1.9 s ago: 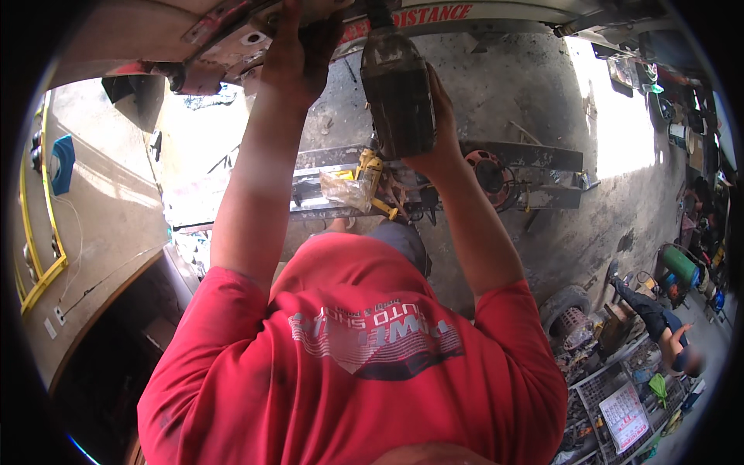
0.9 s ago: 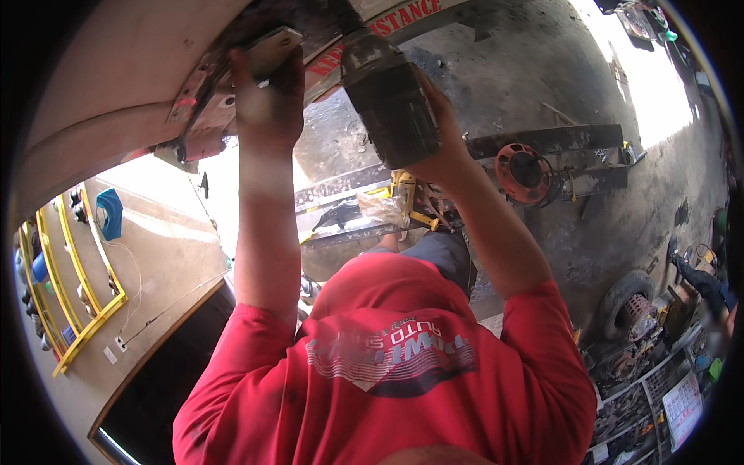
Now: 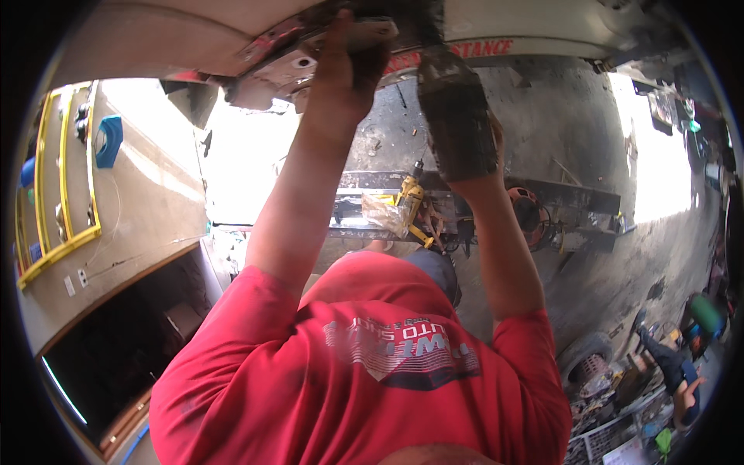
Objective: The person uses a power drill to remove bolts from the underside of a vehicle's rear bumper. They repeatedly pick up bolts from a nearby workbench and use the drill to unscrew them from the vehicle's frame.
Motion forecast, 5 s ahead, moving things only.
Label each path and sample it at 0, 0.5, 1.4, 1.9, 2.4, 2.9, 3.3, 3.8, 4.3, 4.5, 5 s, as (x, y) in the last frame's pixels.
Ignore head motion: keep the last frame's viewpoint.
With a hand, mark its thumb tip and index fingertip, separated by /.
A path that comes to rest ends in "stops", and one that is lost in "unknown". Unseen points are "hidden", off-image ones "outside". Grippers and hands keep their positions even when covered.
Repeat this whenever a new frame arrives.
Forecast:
dark grey cordless impact driver: (455, 116) (423, 140) (428, 143) (444, 151) (424, 145) (439, 154) (450, 156) (446, 156) (426, 149) (420, 149) (420, 146)
metal hinge plate with holes: (325, 52) (325, 53) (330, 54) (333, 53) (333, 52) (348, 53) (350, 53) (356, 53) (341, 54) (340, 53) (332, 55)
left hand: (336, 21)/(358, 25) (350, 7)/(375, 7) (368, 15)/(387, 23) (359, 17)/(375, 21) (339, 41)/(367, 34) (347, 50)/(370, 40) (352, 47)/(368, 45) (359, 59)/(371, 58) (350, 55)/(368, 62) (370, 53)/(367, 58) (353, 36)/(366, 47)
right hand: (429, 131)/(440, 98) (401, 157)/(411, 112) (403, 154)/(414, 120) (419, 168)/(428, 138) (405, 156)/(414, 125) (417, 159)/(417, 133) (431, 157)/(426, 134) (440, 147)/(432, 131) (404, 162)/(418, 126) (401, 161)/(414, 124) (408, 151)/(412, 119)

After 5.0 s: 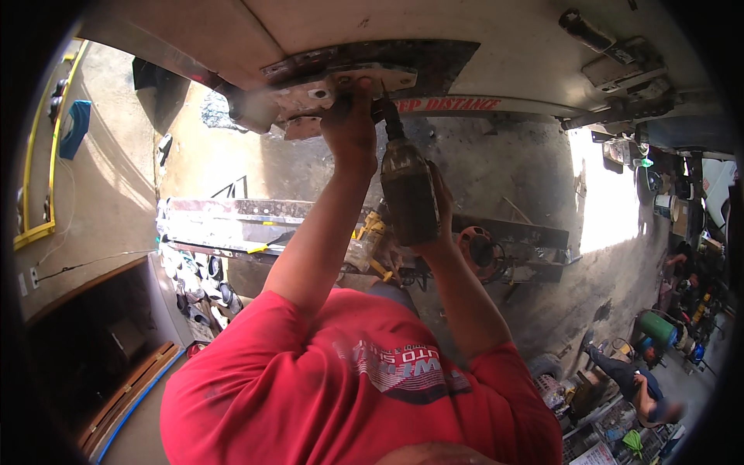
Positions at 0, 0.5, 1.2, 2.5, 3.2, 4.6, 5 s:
dark grey cordless impact driver: (409, 192) (416, 201) (411, 175) (413, 173) (413, 178) (418, 192) (419, 189)
left hand: (365, 76)/(369, 87) (360, 82)/(364, 91) (362, 81)/(366, 90) (363, 80)/(374, 87) (365, 84)/(340, 81) (381, 78)/(356, 81) (381, 76)/(357, 78)
right hand: (396, 195)/(406, 166) (395, 204)/(411, 168) (396, 177)/(408, 145) (412, 165)/(409, 142) (391, 183)/(406, 154) (397, 181)/(407, 156) (398, 181)/(406, 158)

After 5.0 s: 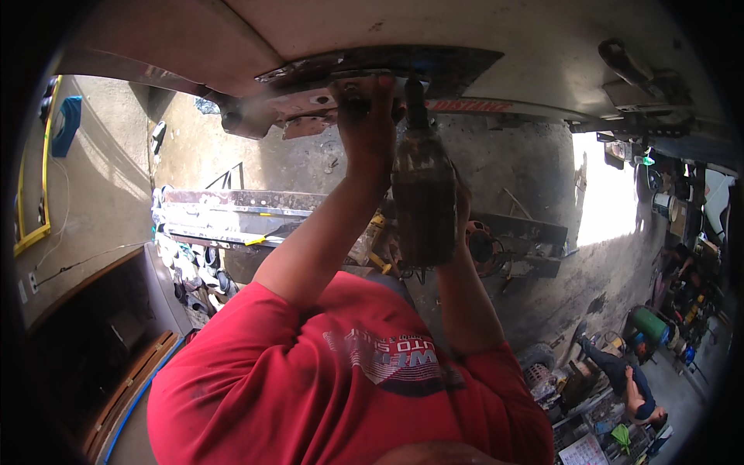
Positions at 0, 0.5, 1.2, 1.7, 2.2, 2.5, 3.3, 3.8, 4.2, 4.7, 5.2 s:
dark grey cordless impact driver: (424, 199) (424, 198) (425, 198) (425, 187) (423, 182) (418, 177) (417, 169) (412, 168) (412, 186) (424, 271) (433, 270)
metal hinge plate with holes: (337, 95) (337, 96) (338, 97) (338, 97) (338, 97) (338, 92) (338, 83) (313, 98) (335, 93) stops
left hand: (389, 78)/(362, 77) (390, 79)/(363, 78) (379, 75)/(381, 83) (388, 78)/(366, 79) (389, 78)/(372, 80) (386, 77)/(380, 83) (382, 74)/(386, 71) (401, 62)/(412, 59) (401, 88)/(422, 95) (413, 187)/(424, 189) (391, 146)/(420, 102)
right hand: (403, 190)/(413, 165) (403, 191)/(413, 162) (404, 189)/(413, 162) (403, 177)/(413, 151) (398, 180)/(413, 146) (410, 172)/(416, 142) (403, 173)/(416, 145) (399, 172)/(413, 145) (398, 199)/(415, 163) (414, 265)/(414, 236) (421, 276)/(438, 244)

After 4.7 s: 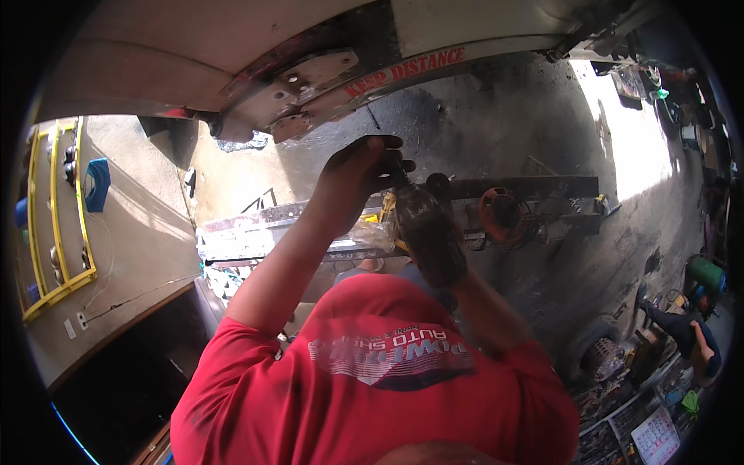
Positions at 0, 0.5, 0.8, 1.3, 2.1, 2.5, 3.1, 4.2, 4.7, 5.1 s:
dark grey cordless impact driver: (428, 232) (437, 230) (433, 242) (455, 298) (438, 294) (420, 281) (426, 287) (401, 267) (399, 262) (397, 260)
clear plastic bag of screws: (372, 236) (372, 236) (372, 236) (372, 236) (311, 236) (265, 231) (283, 229) (260, 233) (255, 230) (255, 230)
left hand: (373, 140)/(393, 144) (369, 122)/(377, 75) (353, 103)/(361, 59) (357, 174)/(364, 156) (303, 240)/(305, 234) (272, 243)/(272, 241) (277, 241)/(263, 222) (257, 240)/(249, 238) (260, 241)/(251, 240) (287, 232)/(284, 228)
right hand: (414, 226)/(412, 200) (426, 238)/(438, 202) (426, 242)/(433, 216) (435, 292)/(439, 278) (420, 296)/(418, 282) (407, 287)/(403, 274) (413, 294)/(411, 280) (390, 281)/(386, 269) (389, 278)/(385, 268) (389, 274)/(384, 262)

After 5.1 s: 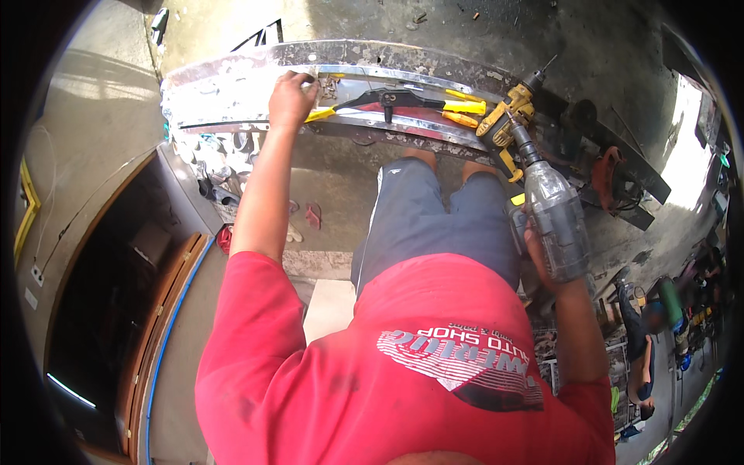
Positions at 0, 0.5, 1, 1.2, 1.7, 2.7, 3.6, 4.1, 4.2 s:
dark grey cordless impact driver: (555, 221) (553, 228) (551, 237) (553, 240) (586, 247) (592, 236) (646, 121) (664, 123) (670, 129)
left hand: (315, 86)/(309, 79) (337, 81)/(323, 79) (326, 91)/(317, 87) (389, 74)/(391, 78) (624, 67)/(619, 62) (666, 76)/(668, 93) unknown
right hand: (531, 231)/(531, 212) (531, 233)/(531, 210) (526, 255)/(556, 202) (527, 257)/(558, 205) (599, 228)/(591, 198) (614, 202)/(606, 177) (633, 121)/(676, 91) (630, 107)/(666, 69) (639, 114)/(675, 75)

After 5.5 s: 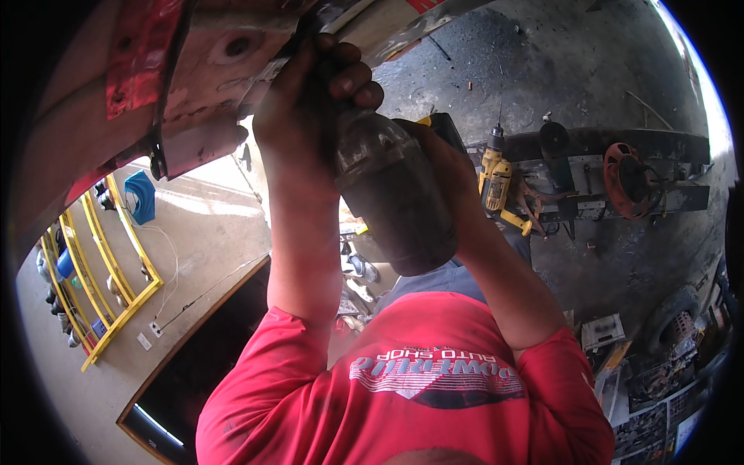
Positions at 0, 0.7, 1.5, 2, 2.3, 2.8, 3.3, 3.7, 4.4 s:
dark grey cordless impact driver: (395, 193) (392, 181) (385, 174) (389, 167) (395, 167) (462, 224) (519, 271) (498, 280) (513, 264)
left hand: (307, 46)/(331, 39) (321, 51)/(339, 36) (331, 52)/(340, 29) (305, 55)/(335, 29) (301, 53)/(343, 30) (358, 116)/(395, 103) (371, 208)/(365, 206) (378, 198)/(370, 198) (377, 178)/(375, 177)
right hand: (378, 190)/(390, 128) (376, 183)/(386, 118) (373, 177)/(382, 111) (387, 171)/(395, 104) (389, 173)/(398, 110) (449, 220)/(452, 181) (503, 268)/(508, 242) (484, 283)/(491, 245) (517, 251)/(497, 233)

